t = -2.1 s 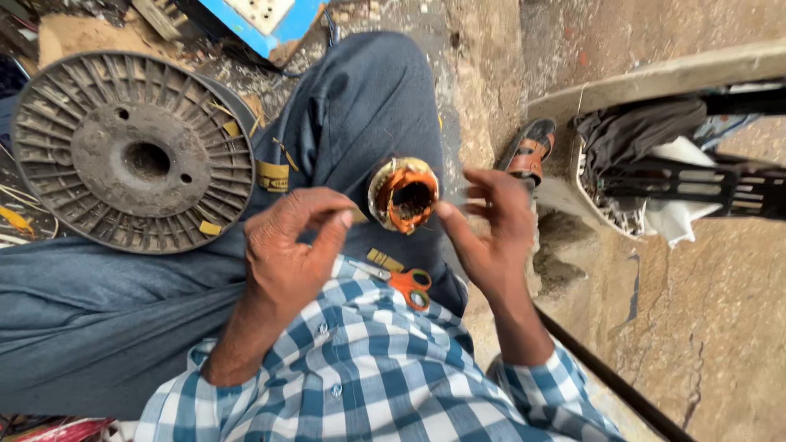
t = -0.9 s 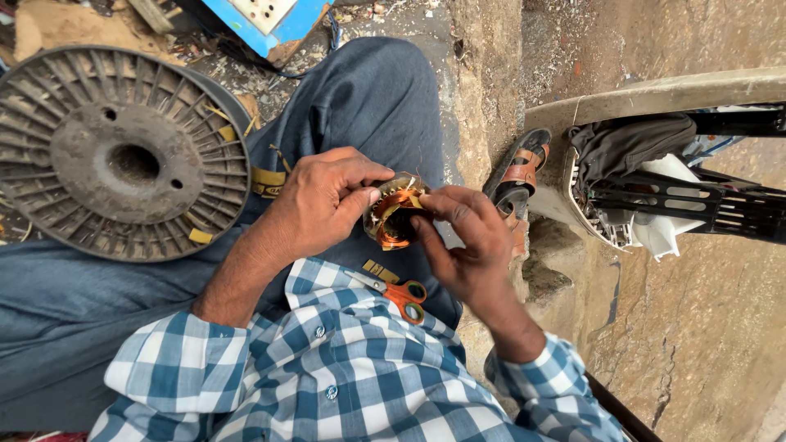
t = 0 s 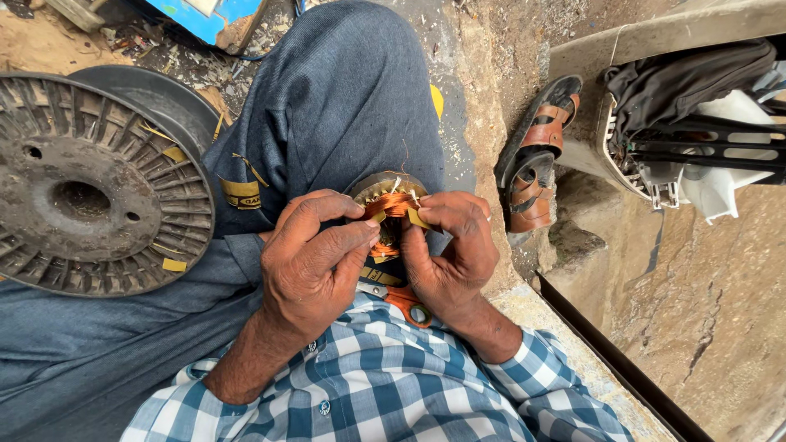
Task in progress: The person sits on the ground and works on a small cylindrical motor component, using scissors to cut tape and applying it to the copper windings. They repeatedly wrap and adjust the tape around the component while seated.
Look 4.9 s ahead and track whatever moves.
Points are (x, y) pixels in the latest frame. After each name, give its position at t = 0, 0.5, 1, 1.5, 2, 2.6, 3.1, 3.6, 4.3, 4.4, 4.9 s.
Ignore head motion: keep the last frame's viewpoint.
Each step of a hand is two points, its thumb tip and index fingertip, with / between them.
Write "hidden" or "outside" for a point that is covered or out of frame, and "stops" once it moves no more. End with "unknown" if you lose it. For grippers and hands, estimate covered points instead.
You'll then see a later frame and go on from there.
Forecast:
small yellow insulation strip: (416, 219) (407, 228) (401, 237) hidden hidden hidden hidden hidden hidden hidden hidden
left hand: (376, 234)/(369, 228) (374, 236)/(372, 231) (374, 229)/(369, 222) (375, 226)/(369, 213) (380, 212)/(377, 191) (378, 203)/(374, 186) (380, 220)/(379, 213) (378, 215)/(380, 202) (381, 217)/(390, 184) (386, 215)/(393, 184) (324, 218)/(328, 199)
right hand: (411, 219)/(424, 213) (405, 223)/(422, 221) (394, 224)/(411, 217) (405, 218)/(407, 214) (399, 217)/(402, 216) (396, 220)/(398, 218) (392, 227)/(395, 220) (399, 225)/(409, 219) (440, 160)/(439, 148) (446, 160)/(444, 150) (421, 220)/(427, 198)

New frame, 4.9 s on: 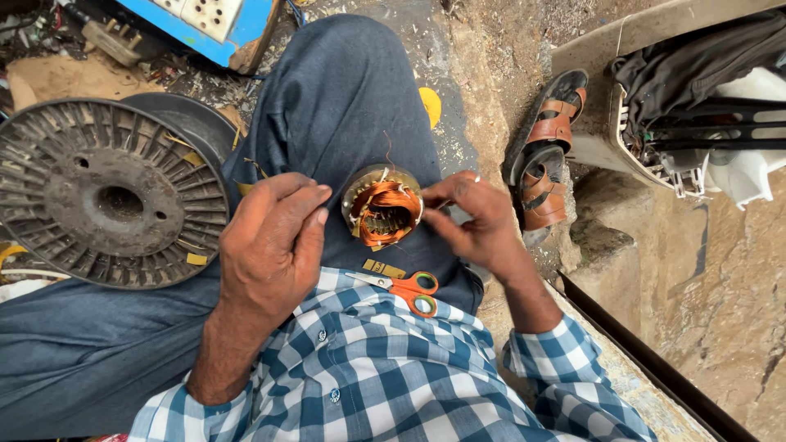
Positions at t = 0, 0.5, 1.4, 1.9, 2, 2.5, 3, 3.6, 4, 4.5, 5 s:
small yellow insulation strip: hidden (499, 169) (464, 182) (475, 97) (488, 92) (467, 143) (448, 190) stops
left hand: (321, 209)/(323, 191) (354, 221)/(353, 206) (380, 198)/(424, 158) (392, 188)/(411, 140) (381, 180)/(399, 138) (378, 194)/(377, 180) (373, 209)/(374, 185) (361, 221)/(358, 194) (380, 208)/(385, 184) (379, 205)/(382, 192) (372, 212)/(367, 200)
right hand: (421, 214)/(425, 192) (493, 180)/(491, 173) (426, 217)/(434, 207) (423, 144)/(441, 143) (443, 145)/(456, 140) (414, 225)/(437, 213) (398, 209)/(406, 191) (396, 207)/(403, 198) (393, 205)/(402, 197) (394, 205)/(400, 197) (384, 211)/(400, 196)

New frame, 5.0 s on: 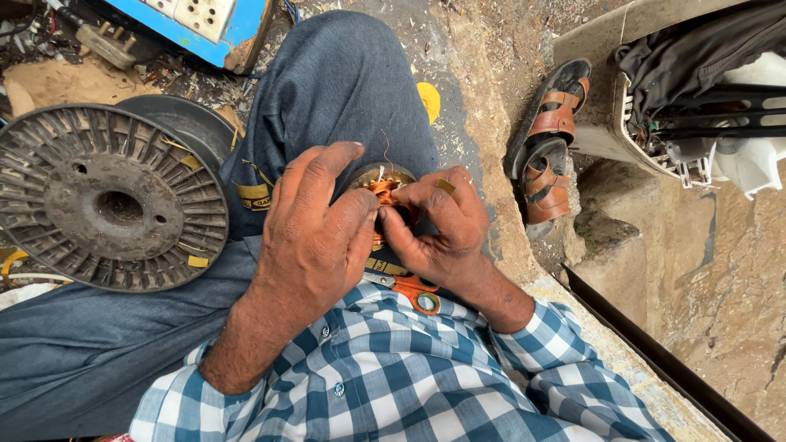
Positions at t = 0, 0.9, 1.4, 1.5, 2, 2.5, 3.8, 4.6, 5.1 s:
small motor stator with copper windings: (383, 200) (373, 203) (372, 205) (371, 206) (388, 204) (398, 209) (387, 206) stops
small yellow insulation strip: (445, 187) (417, 175) (419, 167) (413, 157) (427, 111) (441, 147) (437, 169) (460, 176) (458, 183)
left hand: (372, 211)/(367, 199) (361, 226)/(352, 202) (353, 216)/(351, 201) (348, 208)/(350, 194) (357, 199)/(357, 186) (395, 189)/(391, 180) (369, 217)/(361, 209) (360, 220)/(359, 206) (381, 205)/(388, 190)
right hand: (384, 209)/(400, 194) (381, 210)/(383, 194) (385, 210)/(387, 196) (382, 206)/(388, 191) (395, 165)/(404, 159) (412, 197)/(413, 186) (410, 217)/(419, 212) (420, 212)/(423, 203) (412, 216)/(417, 199)

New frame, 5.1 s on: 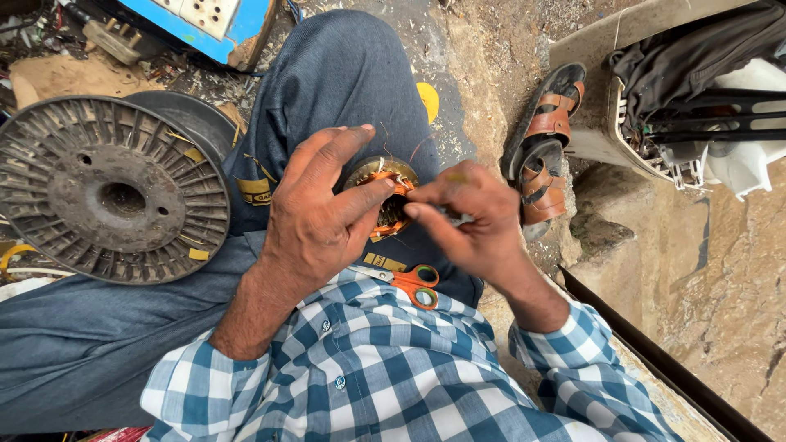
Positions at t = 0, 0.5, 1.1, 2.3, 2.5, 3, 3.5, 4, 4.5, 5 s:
small yellow insulation strip: (457, 177) hidden hidden hidden hidden hidden hidden hidden (439, 178) hidden
left hand: (381, 198)/(389, 182) (379, 208)/(395, 187) (375, 199)/(377, 157) (367, 185)/(361, 179) (369, 183)/(364, 176) (370, 191)/(374, 170) (385, 202)/(389, 186) (366, 189)/(362, 175) (369, 186)/(365, 170) (374, 186)/(370, 169)
right hand: (412, 210)/(417, 193) (401, 213)/(408, 185) (400, 199)/(407, 181) (390, 212)/(395, 196) (389, 204)/(393, 196) (393, 200)/(399, 189) (392, 196)/(402, 189) (394, 202)/(401, 188) (398, 197)/(404, 187) (395, 205)/(398, 196)

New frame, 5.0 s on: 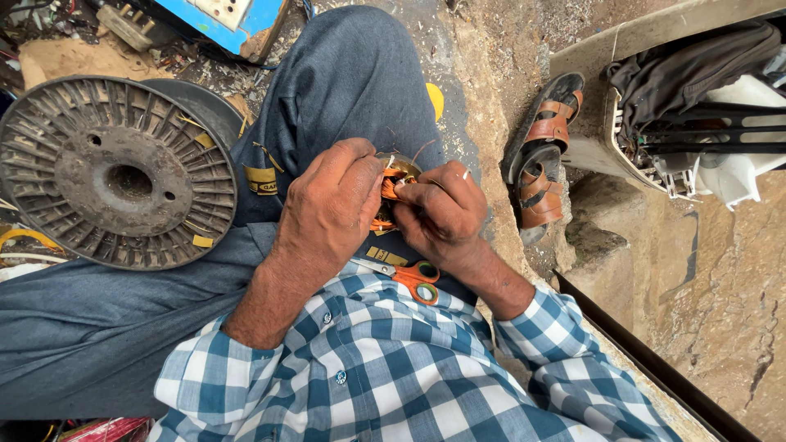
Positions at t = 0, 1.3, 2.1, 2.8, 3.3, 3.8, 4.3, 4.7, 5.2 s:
small yellow insulation strip: hidden hidden hidden (505, 108) (397, 163) (383, 187) (377, 190) (385, 194) (384, 189)
left hand: (381, 179)/(379, 161) (382, 192)/(392, 189) (382, 194)/(393, 189) (380, 191)/(392, 187) (374, 175)/(382, 161) (372, 175)/(371, 149) (369, 206)/(368, 183) (381, 202)/(374, 191) (384, 205)/(374, 193)
right hand: (400, 200)/(404, 189) (488, 159)/(466, 129) (437, 175)/(439, 171) (484, 135)/(496, 98) (408, 176)/(403, 162) (410, 195)/(391, 179) (419, 203)/(385, 184) (413, 201)/(389, 182) (407, 195)/(394, 173)

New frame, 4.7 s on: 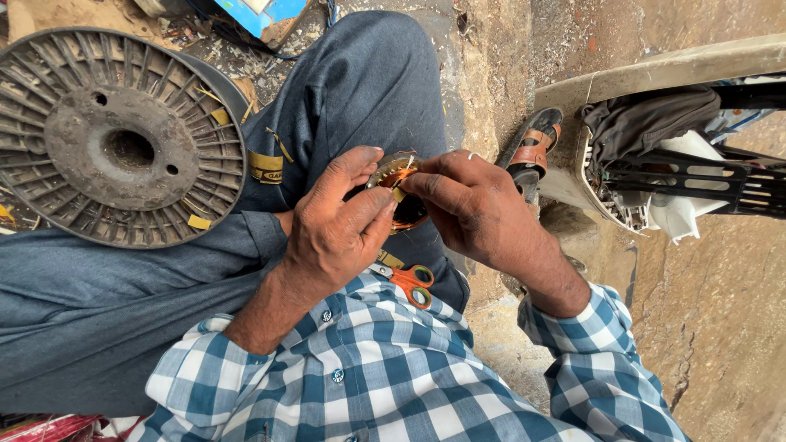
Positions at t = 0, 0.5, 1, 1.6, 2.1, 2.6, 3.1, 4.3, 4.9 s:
small motor stator with copper windings: (400, 193) (399, 192) (400, 194) (400, 203) (402, 201) (402, 197) (411, 192) (420, 176) (439, 153)
left hand: (392, 201)/(388, 189) (395, 204)/(388, 191) (388, 195)/(386, 173) (395, 221)/(395, 206) (400, 224)/(386, 206) (401, 211)/(397, 197) (400, 193)/(399, 177) (410, 181)/(406, 180) (381, 159)/(380, 104)
right hand: (423, 203)/(406, 182) (418, 197)/(409, 174) (409, 191)/(405, 169) (415, 225)/(415, 200) (417, 223)/(418, 199) (417, 204)/(414, 186) (435, 184)/(430, 168) (445, 163)/(439, 153) (474, 127)/(464, 112)

